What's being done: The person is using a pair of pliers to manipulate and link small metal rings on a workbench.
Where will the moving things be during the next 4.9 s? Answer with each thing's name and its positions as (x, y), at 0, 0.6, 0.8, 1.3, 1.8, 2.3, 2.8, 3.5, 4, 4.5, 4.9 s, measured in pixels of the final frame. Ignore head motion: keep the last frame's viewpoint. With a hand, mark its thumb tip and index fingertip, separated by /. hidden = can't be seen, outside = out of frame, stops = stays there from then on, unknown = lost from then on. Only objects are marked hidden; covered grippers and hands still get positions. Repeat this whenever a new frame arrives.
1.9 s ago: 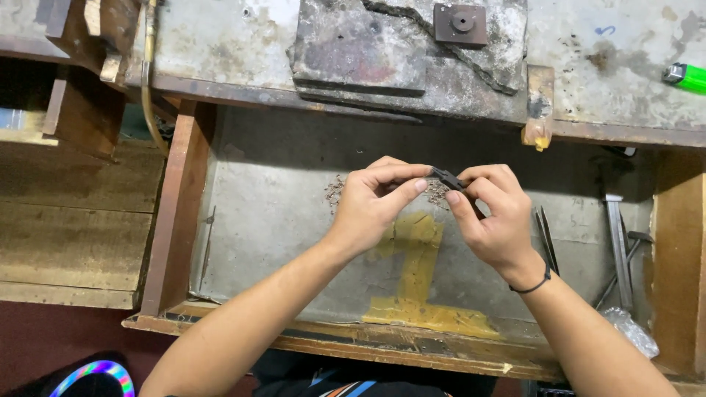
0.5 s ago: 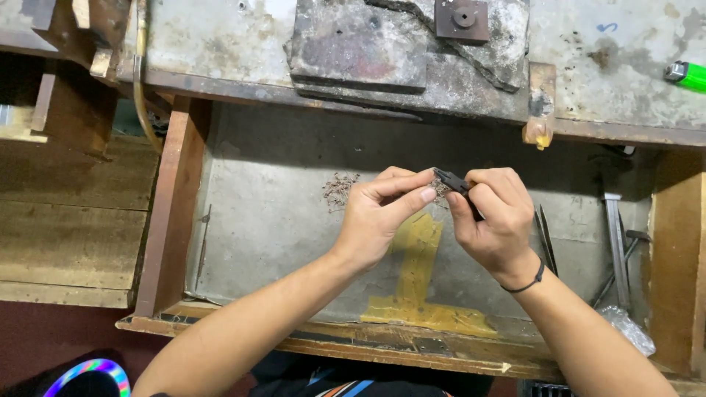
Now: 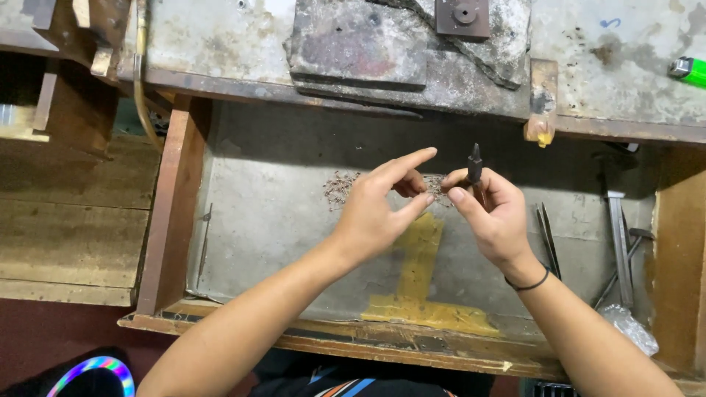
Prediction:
black pliers: (475, 180) (474, 184) (468, 188) (465, 192) (464, 191) (449, 193) (450, 191) (453, 193) (440, 205) stops
small chain of metal links: (442, 186) (439, 191) (438, 192) (437, 193) (436, 192) (432, 176) stops
left hand: (431, 198)/(434, 152) (435, 195)/(440, 181) (436, 196)/(441, 181) (434, 195)/(441, 185) (434, 192)/(440, 182) (425, 180)/(427, 166) (428, 185)/(431, 169) (429, 188)/(427, 174) (426, 183)/(430, 170) stops
right hand: (450, 186)/(448, 186) (447, 189)/(447, 186) (443, 196)/(443, 194) (435, 200)/(438, 193) (435, 199)/(439, 195) (452, 190)/(449, 221) (448, 194)/(457, 221) (447, 195)/(458, 218) (461, 210)/(453, 235) (462, 208)/(427, 219) (460, 202)/(450, 234)

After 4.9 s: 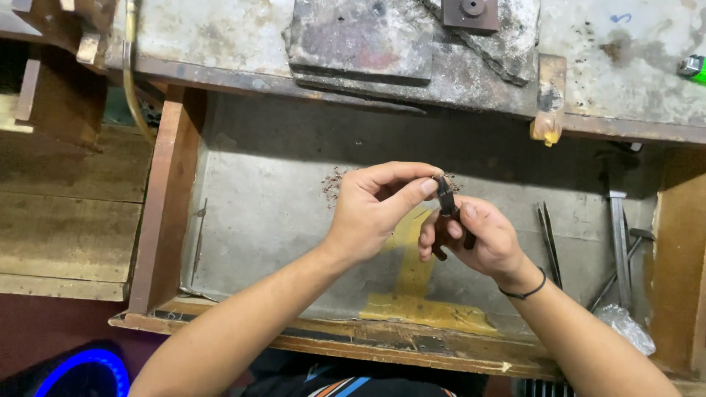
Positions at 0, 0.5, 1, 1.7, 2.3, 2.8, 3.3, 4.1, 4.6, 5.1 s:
black pliers: (448, 207) (449, 204) (449, 197) (451, 204) (449, 198) (454, 199) (451, 197) (448, 200) (457, 220) (461, 246)
small chain of metal links: (440, 178) (440, 177) (433, 174) (441, 181) (437, 177) (434, 179) (434, 178) (437, 177) (452, 202) (455, 235)
left hand: (434, 183)/(439, 168) (433, 180)/(437, 165) (427, 180)/(429, 168) (440, 191)/(445, 177) (432, 187)/(435, 172) (430, 189)/(431, 174) (428, 186)/(431, 176) (433, 187)/(436, 170) (443, 203)/(452, 188) (447, 237)/(460, 223)
right hand: (465, 203)/(454, 235) (465, 205)/(455, 232) (452, 202)/(445, 218) (464, 209)/(445, 236) (457, 203)/(453, 231) (451, 205)/(457, 224) (455, 201)/(450, 225) (457, 203)/(462, 237) (468, 219)/(427, 240) (472, 245)/(452, 273)

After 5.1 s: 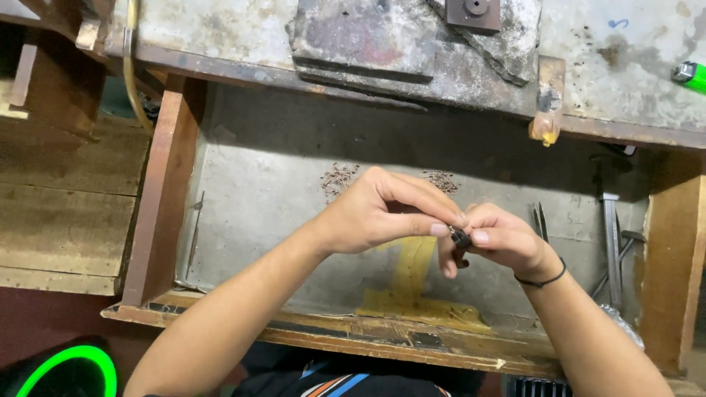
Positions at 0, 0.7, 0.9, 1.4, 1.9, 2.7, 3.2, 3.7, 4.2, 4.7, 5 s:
black pliers: (460, 241) (458, 262) (458, 261) (451, 191) (442, 190) (445, 185) (463, 185) (459, 180) (454, 178) (455, 177) (447, 181)
small chain of metal links: (455, 229) (453, 252) (452, 251) (434, 166) (432, 170) (429, 169) (443, 174) (439, 169) (434, 165) (431, 162) (428, 163)
thin metal wire link: hidden hidden hidden hidden hidden hidden hidden hidden hidden (405, 150) (421, 143)
left hand: (448, 232)/(461, 217) (447, 255)/(460, 243) (446, 251)/(461, 239) (429, 169)/(433, 153) (427, 172)/(431, 161) (424, 174)/(430, 164) (378, 161)/(380, 153) (350, 176)/(356, 177) (366, 168)/(370, 169) (398, 150)/(407, 141) (413, 159)/(416, 144)
right hand: (471, 240)/(450, 268) (463, 255)/(453, 289) (463, 253)/(454, 283) (465, 197)/(458, 220) (453, 193)/(451, 222) (450, 184)/(455, 216) (472, 189)/(491, 217) (465, 180)/(479, 203) (457, 180)/(473, 203) (453, 181)/(470, 203) (454, 183)/(466, 213)

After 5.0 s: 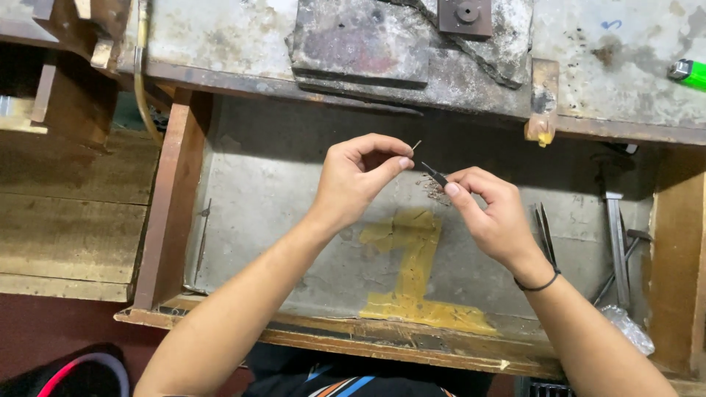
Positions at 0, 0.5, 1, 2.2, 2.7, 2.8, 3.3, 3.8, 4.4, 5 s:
thin metal wire link: (416, 146) (425, 158) (429, 161) (428, 160) (425, 161) (425, 161) (423, 159) (422, 164) (423, 161) (429, 163)
left hand: (408, 161)/(411, 147) (421, 173)/(421, 162) (420, 174)/(423, 161) (418, 173)/(418, 164) (417, 174)/(417, 164) (416, 173)/(416, 165) (414, 172)/(414, 164) (415, 170)/(414, 163) (412, 170)/(412, 165) (423, 175)/(425, 160)
right hand: (450, 183)/(463, 213) (446, 184)/(459, 206) (447, 189)/(464, 215) (446, 186)/(455, 213) (445, 188)/(456, 208) (445, 188)/(457, 207) (441, 187)/(455, 205) (440, 181)/(457, 197) (448, 178)/(459, 201) (449, 183)/(460, 205)

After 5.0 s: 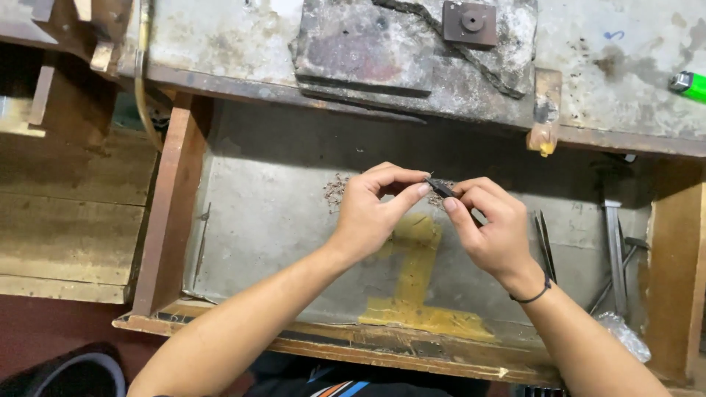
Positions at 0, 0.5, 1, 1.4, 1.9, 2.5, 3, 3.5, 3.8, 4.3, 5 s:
black pliers: (446, 191) (461, 193) (459, 195) (460, 196) (467, 196) (470, 197) (468, 197) (479, 188) (476, 195) (470, 207) (468, 213)
small chain of metal links: (428, 181) (437, 183) (435, 184) (436, 184) (442, 186) (448, 187) (445, 187) (447, 200) (441, 206) stops
left hand: (424, 188)/(427, 173) (432, 195)/(435, 172) (433, 196)/(435, 173) (436, 198)/(437, 175) (445, 208)/(444, 178) (443, 206)/(444, 177) (442, 206)/(444, 177) (427, 213)/(440, 157) (429, 212)/(440, 170) (438, 204)/(441, 183) (436, 204)/(444, 193)
right hand: (449, 195)/(460, 217) (457, 195)/(471, 211) (457, 196)/(468, 214) (459, 195)/(470, 215) (465, 197)/(476, 215) (468, 199)/(476, 217) (462, 199)/(476, 218) (451, 198)/(452, 198) (443, 204)/(447, 199) (434, 212)/(441, 209) (439, 218)/(458, 234)

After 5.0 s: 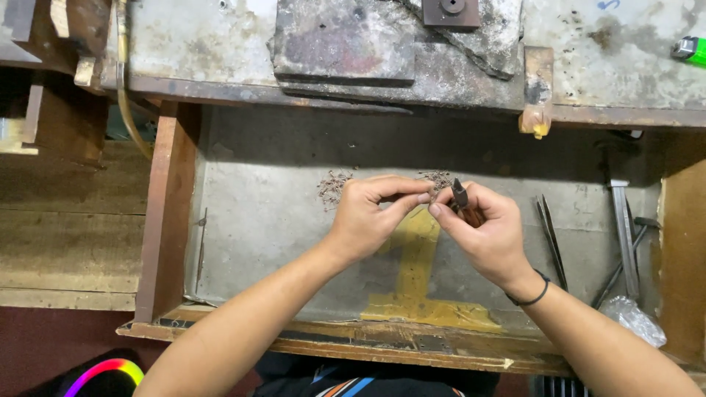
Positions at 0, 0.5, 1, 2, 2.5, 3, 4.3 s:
black pliers: (462, 201) (462, 199) (461, 198) (443, 191) (442, 193) (447, 190) (437, 203)
small chain of metal links: (430, 197) (431, 197) (430, 195) (424, 180) stops
left hand: (426, 194)/(433, 183) (426, 193)/(433, 181) (428, 194)/(429, 180) (419, 185)/(421, 170) (419, 185)/(420, 171) (421, 192)/(419, 176) (417, 183)/(419, 169)
right hand: (433, 208)/(453, 224) (429, 205)/(439, 211) (433, 205)/(442, 214) (445, 193)/(457, 220) (443, 194)/(457, 226) (442, 192)/(459, 222) (454, 204)/(452, 236)

